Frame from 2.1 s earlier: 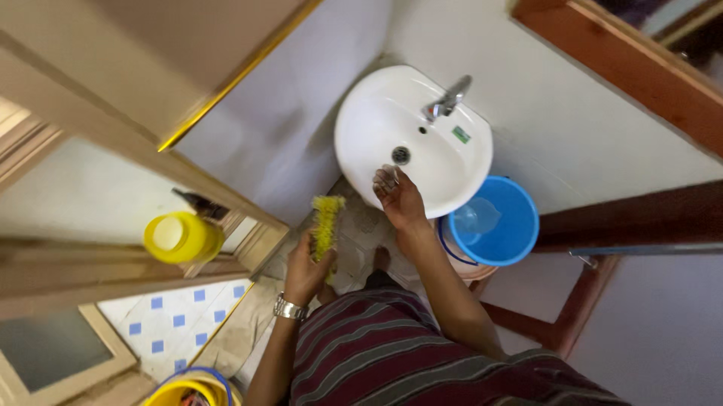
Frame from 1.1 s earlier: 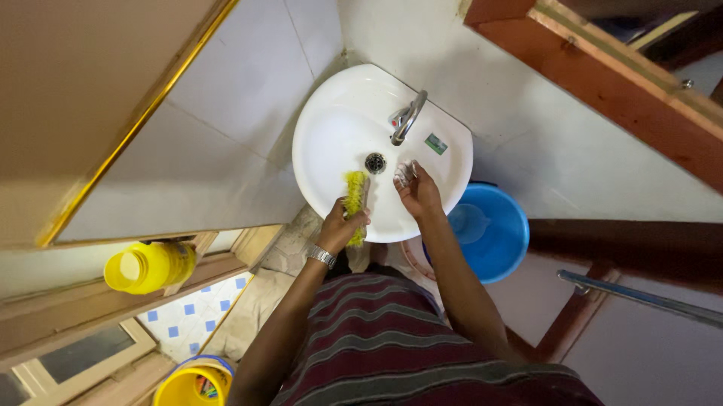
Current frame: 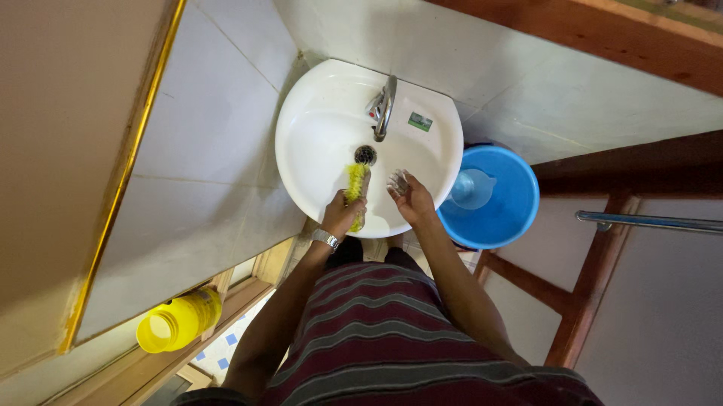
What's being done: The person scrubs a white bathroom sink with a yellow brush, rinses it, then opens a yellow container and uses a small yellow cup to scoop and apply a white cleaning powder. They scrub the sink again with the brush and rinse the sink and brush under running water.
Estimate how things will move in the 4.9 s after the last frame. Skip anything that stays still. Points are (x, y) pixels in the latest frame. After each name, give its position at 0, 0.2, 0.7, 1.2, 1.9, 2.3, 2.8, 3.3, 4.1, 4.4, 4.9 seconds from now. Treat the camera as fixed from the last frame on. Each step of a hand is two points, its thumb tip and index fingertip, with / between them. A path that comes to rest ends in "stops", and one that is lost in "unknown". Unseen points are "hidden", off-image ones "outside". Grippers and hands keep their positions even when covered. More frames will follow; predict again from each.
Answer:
yellow scrub brush: (357, 195) (365, 192) (381, 199) (387, 202) (395, 187) (392, 182) (391, 180) (381, 175) (353, 189) (350, 190) (363, 106)
left hand: (363, 200)/(358, 198) (366, 198)/(361, 197) (378, 204)/(374, 204) (373, 157)/(370, 145) (374, 97)/(379, 112) (377, 94)/(385, 111) (377, 95)/(385, 114) (369, 136)/(390, 151) (353, 187)/(348, 197) (355, 188)/(350, 197) (377, 100)/(367, 102)
right hand: (407, 174)/(401, 172) (400, 176)/(394, 174) (402, 170)/(395, 152) (403, 163)/(398, 149) (409, 145)/(398, 134) (407, 140)/(395, 132) (403, 139)/(389, 135) (391, 136)/(378, 136) (383, 130)/(380, 142) (388, 125)/(384, 135) (395, 134)/(385, 135)

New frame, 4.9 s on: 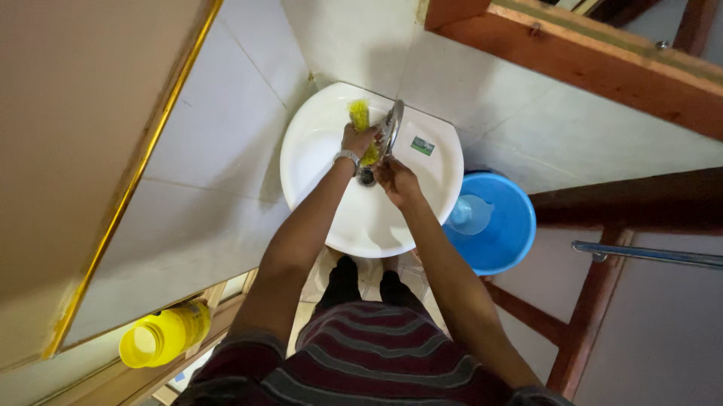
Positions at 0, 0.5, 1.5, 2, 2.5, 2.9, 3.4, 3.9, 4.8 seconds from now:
yellow scrub brush: (364, 131) (378, 131) (334, 220) (338, 223) (334, 234) (335, 236) (332, 238) (329, 238) (331, 216)
left hand: (378, 126)/(367, 128) (385, 141)/(367, 119) (349, 218)/(335, 211) (352, 223)/(339, 216) (346, 230)/(335, 224) (346, 232)/(335, 226) (344, 235)/(332, 227) (341, 234)/(330, 228) (341, 212)/(336, 217)
right hand: (393, 160)/(384, 160) (396, 152)/(384, 150) (415, 116)/(409, 121) (392, 147)/(389, 151) (380, 143)/(370, 143) (376, 133)/(368, 139) (365, 128)/(368, 138) (385, 156)/(379, 154) (346, 182)/(337, 185)

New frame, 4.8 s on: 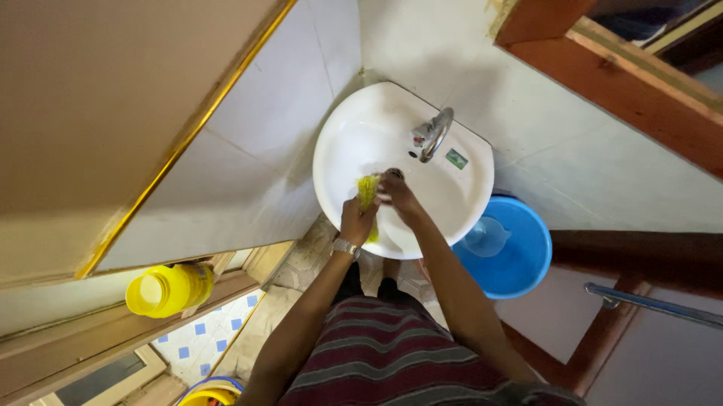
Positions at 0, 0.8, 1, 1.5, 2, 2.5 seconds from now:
yellow scrub brush: (368, 204) (421, 160) (428, 157) (424, 195) (480, 187) (458, 157)
left hand: (380, 202)/(372, 207) (420, 127)/(418, 137) (422, 127)/(419, 140) (423, 131)/(423, 117) (421, 136)/(417, 117) (413, 184)/(401, 163)
right hand: (387, 174)/(377, 175) (435, 160)/(426, 153) (441, 158)/(436, 151) (433, 182)/(425, 182) (464, 199)/(481, 174) (458, 178)/(464, 152)

